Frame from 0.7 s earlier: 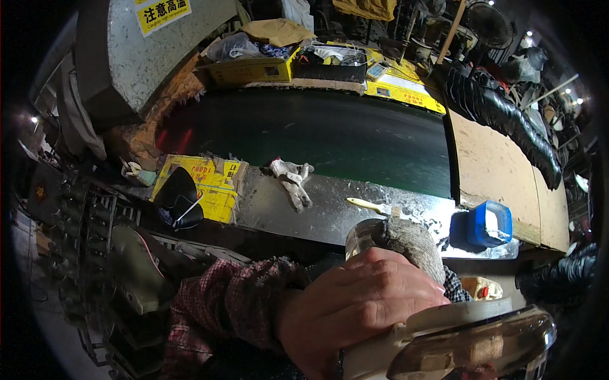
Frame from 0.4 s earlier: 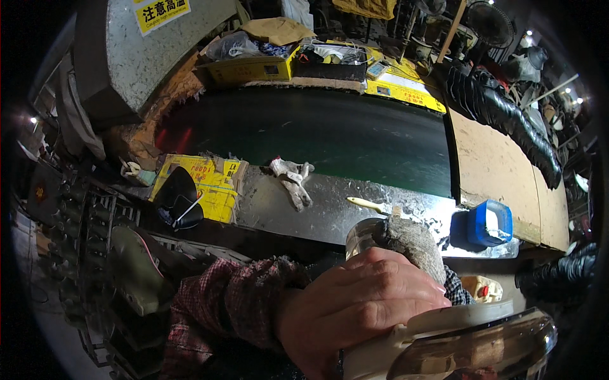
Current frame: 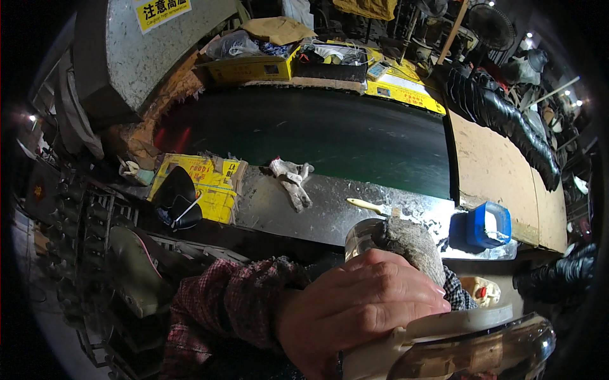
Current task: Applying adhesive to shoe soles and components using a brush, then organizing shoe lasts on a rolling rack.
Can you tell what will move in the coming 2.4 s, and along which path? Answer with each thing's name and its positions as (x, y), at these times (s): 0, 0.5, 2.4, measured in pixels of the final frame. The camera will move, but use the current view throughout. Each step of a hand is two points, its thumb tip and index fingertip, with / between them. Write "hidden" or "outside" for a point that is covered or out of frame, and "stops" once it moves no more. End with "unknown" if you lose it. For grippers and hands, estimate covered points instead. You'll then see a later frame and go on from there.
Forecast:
clear bottle with beige flip-top lid: (410, 323) (407, 333) (414, 338)
left hand: outside/(454, 306) (391, 368)/(427, 317) outside/(438, 323)

